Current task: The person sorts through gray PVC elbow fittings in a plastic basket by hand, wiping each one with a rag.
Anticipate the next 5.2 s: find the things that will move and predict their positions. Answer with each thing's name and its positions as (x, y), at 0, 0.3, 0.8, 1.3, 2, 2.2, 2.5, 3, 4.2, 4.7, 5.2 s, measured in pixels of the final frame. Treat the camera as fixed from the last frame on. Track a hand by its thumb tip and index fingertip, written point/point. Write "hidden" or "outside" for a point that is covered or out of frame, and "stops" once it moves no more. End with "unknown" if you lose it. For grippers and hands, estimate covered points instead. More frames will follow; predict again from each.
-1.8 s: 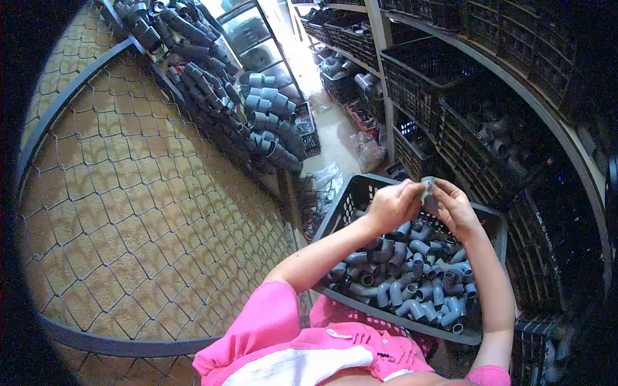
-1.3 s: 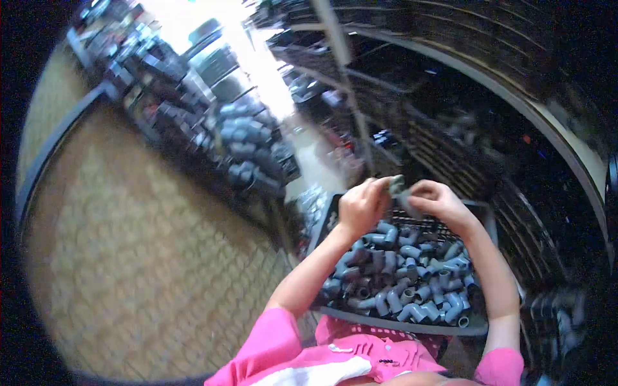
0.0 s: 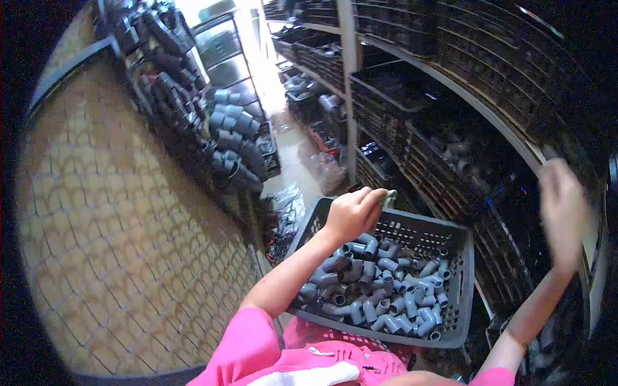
small green rag: (390, 197) (393, 203) (394, 213) (395, 215) (394, 213) (395, 208) (409, 222) (404, 223) (403, 222) (404, 224) (409, 232)
gray PVC elbow fitting: hidden hidden hidden hidden (406, 273) (398, 248) (412, 213) (410, 223) (409, 226) (409, 219) (410, 215)
left hand: (378, 206)/(383, 192) (383, 213)/(387, 196) (386, 220)/(390, 207) (387, 222)/(390, 210) (386, 221)/(389, 208) (389, 217)/(393, 200) (402, 231)/(409, 215) (397, 228)/(400, 214) (394, 231)/(403, 215) (393, 233)/(405, 217) (397, 237)/(409, 221)
right hand: (546, 169)/(548, 172) (401, 277)/(412, 271) (406, 294)/(404, 280) (403, 295)/(406, 273) (408, 288)/(407, 278) (402, 261)/(396, 230) (408, 227)/(413, 201) (400, 239)/(402, 213) (406, 238)/(408, 214) (404, 239)/(408, 213) (409, 224)/(413, 208)

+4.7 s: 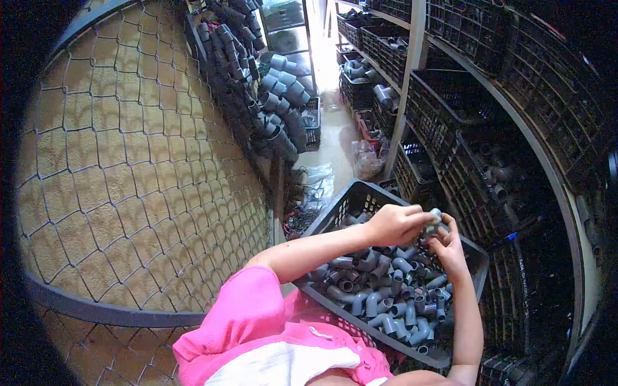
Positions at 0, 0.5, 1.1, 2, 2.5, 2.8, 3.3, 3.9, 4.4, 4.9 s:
small green rag: (432, 223) (434, 232) (430, 224) (434, 197) (431, 204) (428, 201) (435, 212) (432, 204) (434, 204) (439, 210)
gray PVC elbow fitting: (436, 221) (438, 217) (432, 211) (431, 203) (430, 196) (428, 197) (433, 198) (433, 202) (438, 200) (441, 199)
left hand: (419, 229)/(434, 216) (422, 234)/(437, 221) (418, 226)/(432, 215) (425, 199)/(435, 187) (422, 208)/(435, 197) (420, 200)/(433, 188) (423, 218)/(440, 209) (422, 207)/(436, 194) (423, 209)/(435, 194) (422, 215)/(439, 206)
right hand: (427, 239)/(437, 214) (435, 226)/(442, 212) (431, 223)/(433, 206) (436, 206)/(432, 195) (433, 207)/(428, 194) (429, 210)/(427, 194) (431, 217)/(434, 194) (430, 219)/(435, 195) (436, 211)/(437, 195) (444, 209)/(440, 195)

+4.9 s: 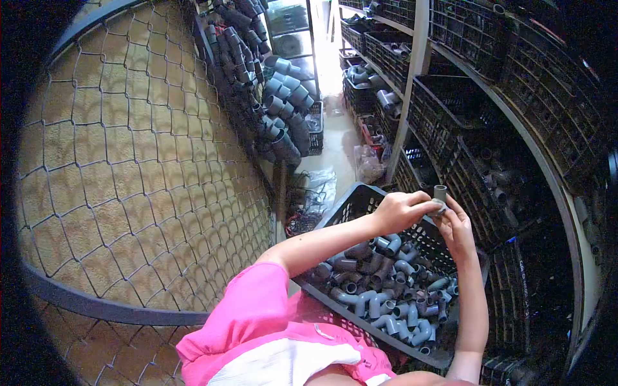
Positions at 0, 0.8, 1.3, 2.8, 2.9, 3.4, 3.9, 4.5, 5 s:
small green rag: (438, 207) (438, 209) (434, 208) (427, 201) (428, 202) (432, 212) (425, 208) (427, 182) (429, 198)
gray PVC elbow fitting: (440, 198) (435, 201) (434, 206) (429, 210) (430, 209) (441, 202) (435, 206) (555, 216) hidden
left hand: (422, 212)/(439, 204) (424, 212)/(435, 204) (422, 216)/(435, 210) (420, 207)/(434, 197) (422, 210)/(435, 199) (419, 220)/(438, 216) (422, 205)/(439, 195) (419, 183)/(431, 171) (421, 196)/(432, 186)
right hand: (444, 207)/(440, 194) (440, 209)/(440, 193) (438, 213)/(436, 199) (437, 214)/(431, 203) (436, 212)/(431, 202) (445, 209)/(440, 197) (445, 211)/(433, 204) (555, 229)/(571, 204) unknown

